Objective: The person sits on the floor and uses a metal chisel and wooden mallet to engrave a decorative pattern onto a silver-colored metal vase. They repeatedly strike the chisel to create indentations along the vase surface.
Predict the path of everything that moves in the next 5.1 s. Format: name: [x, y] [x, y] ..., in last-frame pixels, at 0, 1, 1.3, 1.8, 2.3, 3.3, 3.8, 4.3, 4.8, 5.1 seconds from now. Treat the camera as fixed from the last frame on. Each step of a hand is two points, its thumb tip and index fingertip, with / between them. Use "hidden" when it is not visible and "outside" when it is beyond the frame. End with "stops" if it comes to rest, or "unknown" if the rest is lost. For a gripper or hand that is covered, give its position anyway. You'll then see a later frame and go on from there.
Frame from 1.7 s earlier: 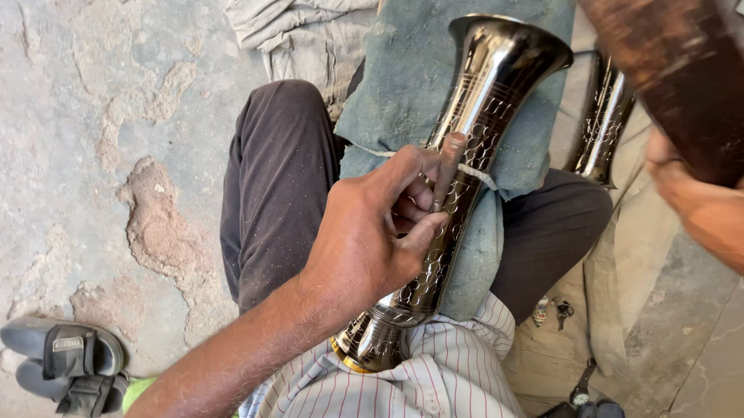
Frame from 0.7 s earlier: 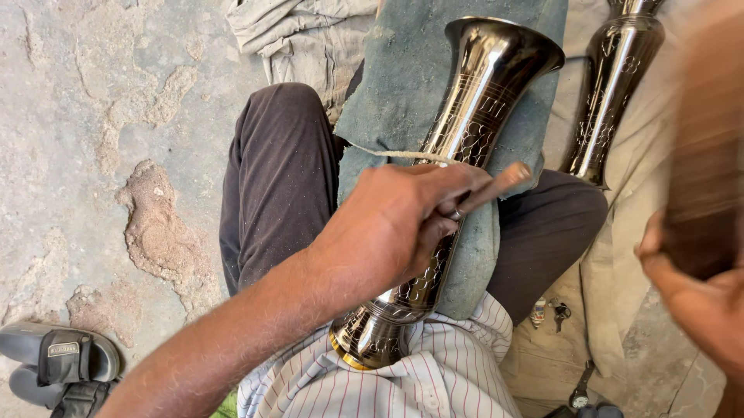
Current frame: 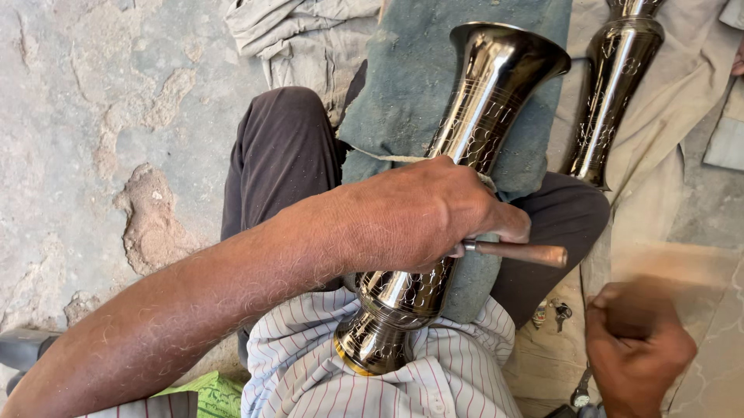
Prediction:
small metal chisel: [515, 252] [495, 207] [458, 184] [403, 186] [347, 185] [325, 196] [271, 159] [426, 221] [474, 199] [487, 199]
wooden mallet stick: [653, 290] [621, 225] [602, 135] [513, 84] [581, 101] [490, 244] [484, 240] [487, 238] [602, 299] [627, 254]
engraved silver metal vase: [453, 192] [453, 192] [453, 192] [453, 192] [453, 192] [414, 214] [415, 211] [424, 209] [431, 198] [431, 198]
left hand: [469, 228]/[525, 229] [451, 231]/[497, 191] [436, 217]/[456, 174] [426, 227]/[403, 190] [394, 209]/[356, 184] [356, 214]/[333, 185] [300, 184]/[288, 169] [439, 252]/[439, 202] [453, 243]/[475, 192] [467, 239]/[493, 198]
right hand: [592, 298]/[613, 293] [643, 260]/[661, 246] [646, 199]/[658, 172] [614, 108]/[617, 67] [591, 195]/[608, 155] [440, 299]/[447, 265] [442, 290]/[446, 257] [443, 291]/[449, 257] [548, 295]/[577, 275] [572, 255]/[588, 261]

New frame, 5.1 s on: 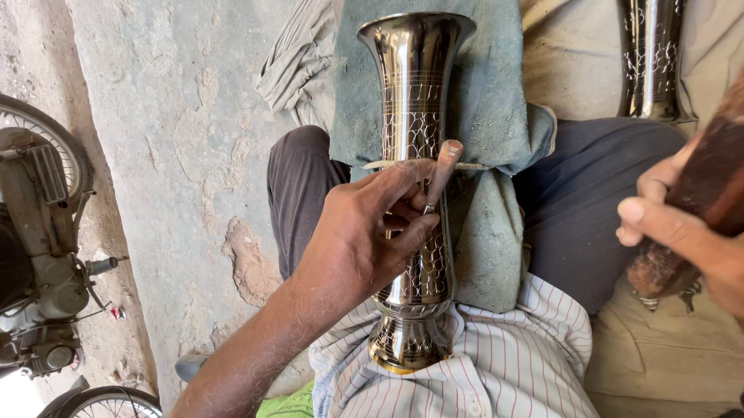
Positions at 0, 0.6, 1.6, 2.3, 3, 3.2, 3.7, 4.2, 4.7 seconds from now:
small metal chisel: [442, 175] [489, 203] [479, 196] [488, 210] [429, 176] [398, 178] [410, 183] [455, 198] [457, 243]
wooden mallet stick: [700, 192] [657, 212] [656, 280] [661, 257] [734, 62] [727, 19] [714, 65] [697, 130] [621, 285]
left hand: [436, 220]/[444, 172] [451, 226]/[483, 192] [431, 224]/[464, 197] [452, 206]/[491, 188] [408, 215]/[416, 179] [401, 220]/[393, 179] [406, 222]/[401, 185] [412, 230]/[439, 182] [422, 219]/[475, 214]
right hand: [621, 209]/[646, 213] [602, 280]/[620, 266] [580, 283]/[602, 282] [575, 260]/[599, 244] [645, 142]/[675, 132] [632, 96]/[660, 78] [653, 98]/[682, 59] [614, 255]/[642, 212] [580, 323]/[607, 302]

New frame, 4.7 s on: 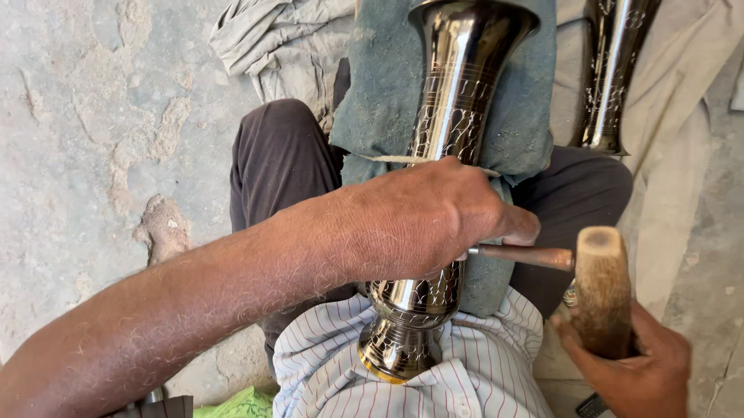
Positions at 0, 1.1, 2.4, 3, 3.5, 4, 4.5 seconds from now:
small metal chisel: [522, 254] [528, 244] [464, 184] [432, 183] [475, 201] [492, 259] [474, 292]
wooden mallet stick: [602, 293] [663, 302] [686, 108] [575, 103] [733, 278] [699, 347] [716, 395]
left hand: [485, 227]/[541, 227] [493, 215]/[549, 216] [439, 219]/[460, 178] [433, 230]/[433, 175] [431, 242]/[473, 197] [450, 239]/[506, 237] [442, 256]/[486, 271]
right hand: [566, 324]/[590, 307] [562, 314]/[592, 296] [623, 195]/[642, 164] [636, 129]/[655, 88] [662, 266]/[693, 230] [592, 340]/[622, 327] [606, 350]/[629, 350]

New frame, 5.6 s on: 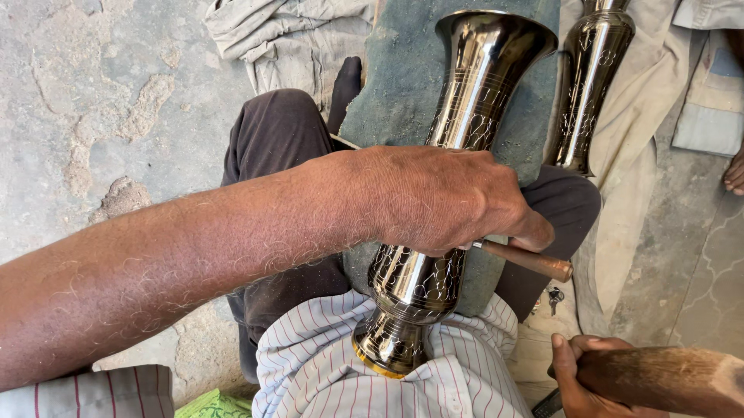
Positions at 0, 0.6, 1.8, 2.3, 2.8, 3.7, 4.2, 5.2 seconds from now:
small metal chisel: [522, 258] [507, 261] [431, 170] [421, 181] [332, 183] [381, 187] [401, 241] [496, 192]
wooden mallet stick: [660, 379] [584, 321] [633, 59] [578, 135] [517, 296] [517, 296] [517, 296] [510, 280]
engraved silver metal vase: [445, 195] [445, 195] [445, 195] [445, 195] [445, 195] [433, 227] [426, 219] [434, 216]
left hand: [493, 238]/[546, 247] [478, 234]/[520, 245] [436, 222]/[433, 174] [428, 222]/[420, 191] [364, 203]/[339, 181] [406, 214]/[392, 185] [432, 266]/[420, 243] [448, 202]/[497, 168]
right hand: [557, 342]/[582, 345] [568, 342]/[599, 330] [603, 139]/[596, 81] [631, 160]/[614, 88] [501, 289]/[518, 250] [426, 297]/[468, 221] [443, 289]/[444, 202] [457, 279]/[458, 181]

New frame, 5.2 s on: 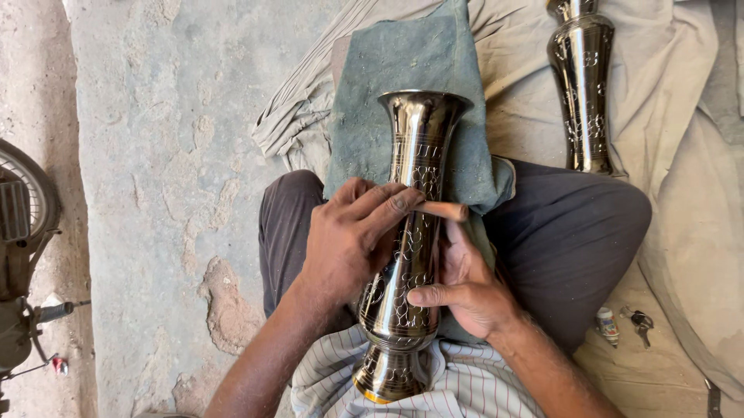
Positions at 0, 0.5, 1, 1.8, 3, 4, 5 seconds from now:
small metal chisel: [432, 209] [417, 190] [465, 189] [441, 169] [368, 166] [436, 158] [473, 197]
wooden mallet stick: [514, 301] [509, 293] [595, 243] [589, 190] [509, 103] [640, 106] [598, 256]
engraved silver metal vase: [409, 244] [397, 234] stops
left hand: [395, 227]/[416, 186] [412, 214]/[418, 188] [434, 195]/[466, 174] [409, 188]/[435, 163] [397, 191]/[372, 181] [417, 192]/[427, 155] [434, 179]/[476, 174]
right hand: [411, 300]/[421, 206] [506, 307]/[509, 251] [543, 310]/[571, 248] [595, 254]/[621, 249] [607, 153]/[571, 91] [596, 190]/[612, 139] [561, 280]/[596, 254]

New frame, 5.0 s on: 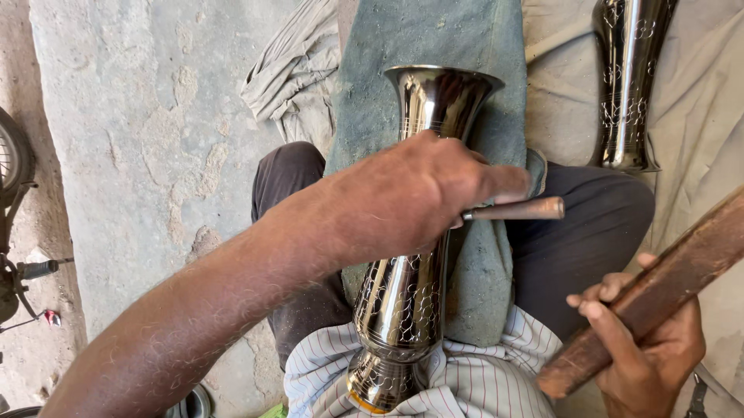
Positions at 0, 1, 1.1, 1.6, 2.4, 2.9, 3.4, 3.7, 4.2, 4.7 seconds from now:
small metal chisel: [514, 211] [499, 186] [493, 177] [419, 176] [455, 165] [504, 196] [513, 234] [510, 241] [515, 231] [518, 226]
wooden mallet stick: [653, 290] [693, 222] [665, 202] [715, 255] [585, 130] [633, 196] [585, 255] [618, 300] [634, 294] [633, 313]
left hand: [467, 185]/[520, 183] [448, 201]/[486, 178] [435, 199]/[474, 180] [435, 212]/[414, 199] [444, 215]/[443, 180] [448, 201]/[488, 185] [478, 212]/[512, 211] [486, 210]/[517, 221] [488, 198]/[522, 209] [486, 209]/[547, 199]
right hand: [595, 302]/[640, 277] [607, 286]/[624, 270] [609, 282]/[626, 273] [667, 228]/[679, 226] [652, 175]/[651, 130] [597, 248]/[597, 237] [555, 293]/[578, 283] [538, 299]/[566, 292] [546, 304]/[565, 297] [544, 307]/[560, 307]

